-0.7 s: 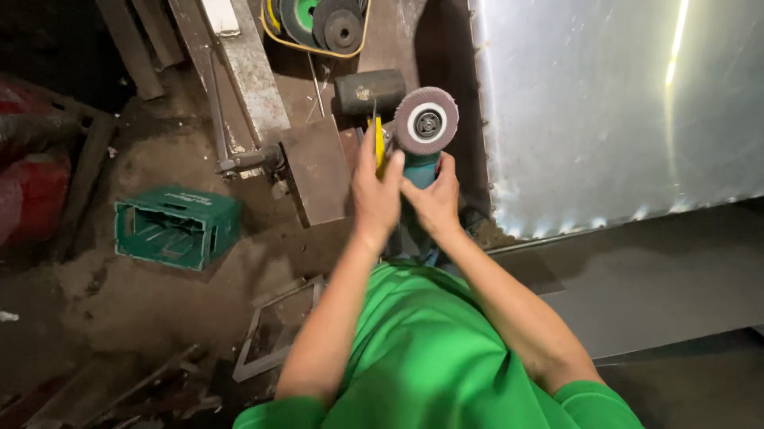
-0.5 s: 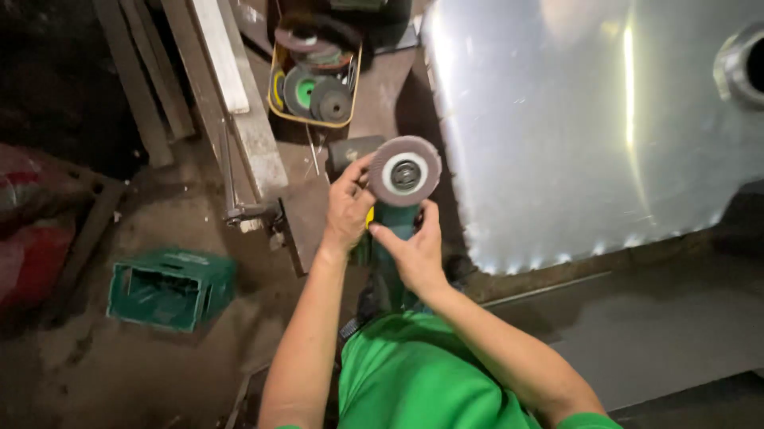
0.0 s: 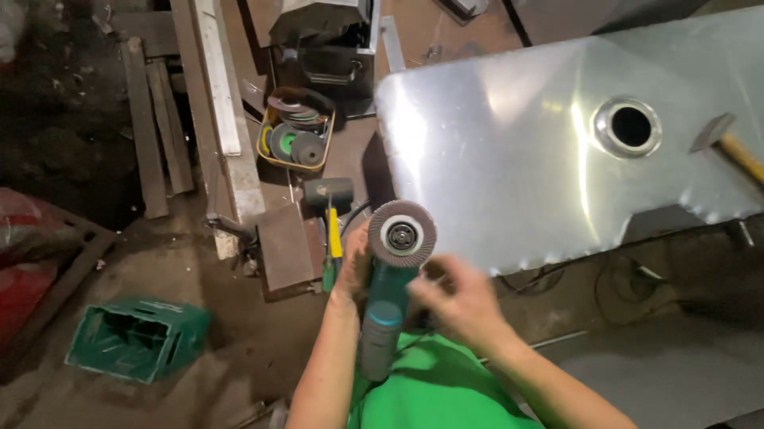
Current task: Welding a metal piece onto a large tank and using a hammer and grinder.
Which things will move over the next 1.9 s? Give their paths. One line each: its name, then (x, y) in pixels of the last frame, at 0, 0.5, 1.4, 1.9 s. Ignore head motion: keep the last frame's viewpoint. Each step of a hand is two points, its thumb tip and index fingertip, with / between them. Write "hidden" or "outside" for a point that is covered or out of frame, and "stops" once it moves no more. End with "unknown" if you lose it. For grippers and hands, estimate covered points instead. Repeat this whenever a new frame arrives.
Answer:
teal angle grinder with flap disc: (389, 286) (478, 315) (442, 212) (480, 192)
left hand: (364, 239)/(396, 212) (488, 263)/(501, 249) (405, 180)/(423, 162) (299, 151)/(293, 150)
right hand: (412, 285)/(422, 265) (547, 260)/(554, 263) (426, 283)/(442, 223) (475, 232)/(493, 212)

